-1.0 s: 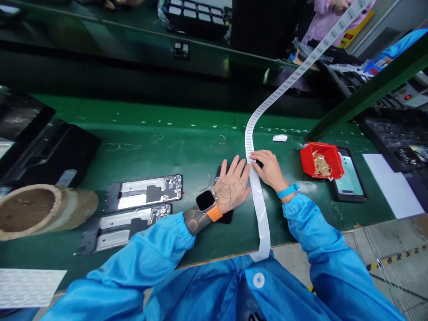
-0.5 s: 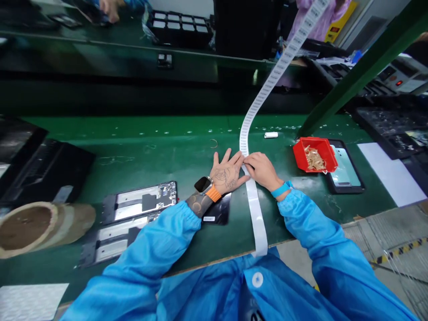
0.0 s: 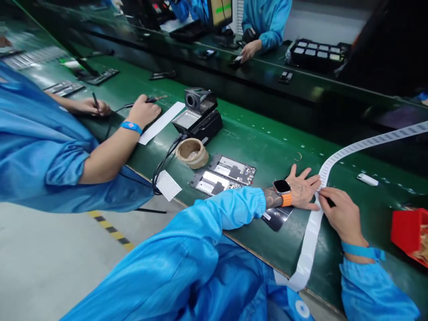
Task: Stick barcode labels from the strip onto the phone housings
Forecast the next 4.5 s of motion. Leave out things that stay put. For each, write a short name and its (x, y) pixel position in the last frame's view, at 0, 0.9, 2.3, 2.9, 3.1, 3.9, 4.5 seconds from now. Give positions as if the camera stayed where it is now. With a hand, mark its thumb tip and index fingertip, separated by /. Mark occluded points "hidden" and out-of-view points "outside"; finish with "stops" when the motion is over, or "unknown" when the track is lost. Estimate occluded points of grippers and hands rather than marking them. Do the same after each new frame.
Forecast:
black phone housing with screen and exposed board: (215, 185) (216, 193) (325, 166) (314, 165) (319, 172) (304, 178) (309, 168)
small white barcode label: hidden (335, 192) (305, 191) hidden hidden hidden hidden
left hand: (320, 210)/(322, 183) (213, 210)/(209, 177) (315, 151)/(338, 173) (325, 152)/(324, 162) unknown
right hand: (321, 196)/(319, 195) (337, 194)/(338, 193) (308, 191)/(312, 193) (313, 188)/(321, 189) (315, 188)/(319, 182) (315, 188)/(319, 188) (325, 187)/(321, 186)

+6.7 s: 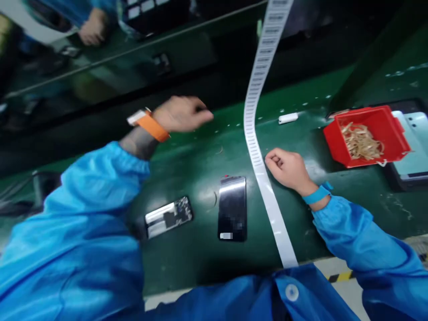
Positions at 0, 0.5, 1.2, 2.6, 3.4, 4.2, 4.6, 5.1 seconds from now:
black phone housing with screen and exposed board: (233, 209) (250, 193) (202, 189) (185, 191) (205, 206) (209, 209) (212, 208) (212, 215)
small folded white label paper: (288, 118) (288, 118) (288, 118) (288, 118) (230, 192) (229, 192) (228, 192) (230, 197)
right hand: (268, 161)/(266, 164) (271, 164)/(270, 165) (261, 155)/(262, 155) (286, 146)/(285, 140) (234, 190)/(238, 182) (233, 208)/(226, 202) (240, 186)/(237, 177) (242, 183)/(240, 179)

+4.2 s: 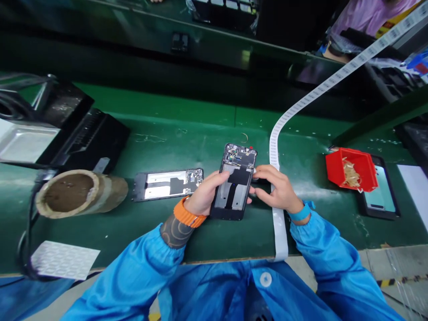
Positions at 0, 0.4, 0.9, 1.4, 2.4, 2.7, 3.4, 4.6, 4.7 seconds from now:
black phone housing with screen and exposed board: (234, 182) (236, 182) (238, 186) (239, 188) (230, 180) (236, 188) (234, 188) (246, 198) (246, 198)
small folded white label paper: (261, 170) (261, 170) (264, 173) (263, 184) (258, 177) (258, 177) hidden hidden hidden
left hand: (229, 171)/(248, 176) (233, 171)/(252, 179) (233, 174)/(253, 182) (239, 180)/(252, 185) (230, 168)/(246, 174) (220, 160)/(257, 178) (209, 156)/(258, 172) (251, 179)/(260, 172) (251, 179)/(260, 172)
right hand: (254, 187)/(252, 179) (265, 171)/(264, 164) (268, 168)/(266, 166) (265, 173)/(262, 172) (264, 174)/(264, 178) (264, 177)/(262, 179) (260, 176)/(260, 181) (258, 182)/(262, 190) (258, 182)/(263, 190)

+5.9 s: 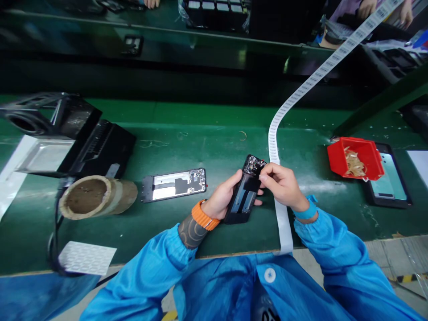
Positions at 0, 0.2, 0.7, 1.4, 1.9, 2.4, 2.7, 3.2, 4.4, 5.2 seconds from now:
black phone housing with screen and exposed board: (245, 190) (244, 190) (244, 191) (245, 191) (244, 190) (245, 190) (245, 190) (247, 193) (273, 195) (249, 193)
left hand: (242, 171)/(262, 180) (242, 171)/(261, 180) (243, 170)/(261, 181) (242, 171)/(262, 180) (242, 171)/(263, 180) (243, 171)/(260, 181) (242, 172)/(262, 179) (250, 175)/(259, 169) (262, 176)/(286, 185) (244, 173)/(260, 176)
right hand: (259, 176)/(262, 182) (258, 176)/(262, 183) (258, 176)/(262, 183) (258, 176)/(262, 183) (258, 176)/(262, 182) (258, 175)/(262, 181) (258, 176)/(261, 180) (256, 176)/(260, 183) (277, 179)/(280, 186) (257, 175)/(260, 183)

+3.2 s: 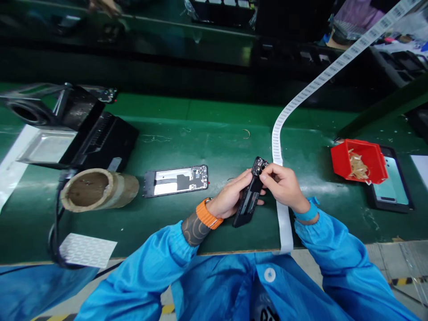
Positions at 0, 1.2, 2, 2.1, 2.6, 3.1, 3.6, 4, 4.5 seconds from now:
black phone housing with screen and exposed board: (249, 192) (275, 195) (252, 192) (252, 186) (238, 173) (243, 168) (242, 164) (242, 167) (241, 171)
left hand: (254, 174)/(262, 168) (265, 175)/(289, 186) (247, 172)/(262, 175) (246, 171)/(264, 175) (219, 157)/(243, 151) (213, 151)/(239, 140) (213, 151)/(235, 138) (212, 152)/(235, 139) (216, 151)/(235, 140)
right hand: (259, 175)/(263, 182) (281, 179)/(283, 186) (260, 174)/(263, 183) (261, 174)/(264, 181) (257, 176)/(264, 156) (264, 167)/(273, 150) (262, 170)/(268, 153) (258, 173)/(263, 156) (259, 173)/(264, 154)

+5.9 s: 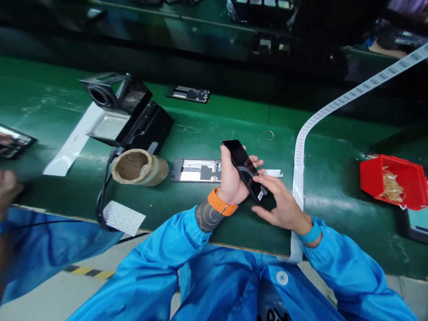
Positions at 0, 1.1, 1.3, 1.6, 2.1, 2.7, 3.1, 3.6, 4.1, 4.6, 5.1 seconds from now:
black phone housing with screen and exposed board: (249, 175) (264, 187) (267, 192) (266, 196) (267, 197) (269, 197) (270, 196) (262, 190) (267, 189) (268, 194) (269, 194)
left hand: (220, 145)/(247, 145) (263, 161)/(282, 175) (275, 165)/(285, 173) (278, 171)/(281, 167) (278, 170)/(277, 162) (276, 169)/(274, 160) (275, 169)/(273, 160) (267, 162)/(265, 156) (270, 163)/(265, 152) (275, 169)/(271, 155) (278, 170)/(272, 156)
right hand: (256, 206)/(260, 179) (271, 187)/(272, 194) (272, 189)/(275, 196) (271, 191)/(276, 198) (271, 188)/(276, 197) (272, 188)/(276, 197) (271, 187)/(276, 195) (272, 184)/(272, 188) (274, 187)/(274, 191) (273, 189)/(277, 195) (273, 188)/(277, 196)

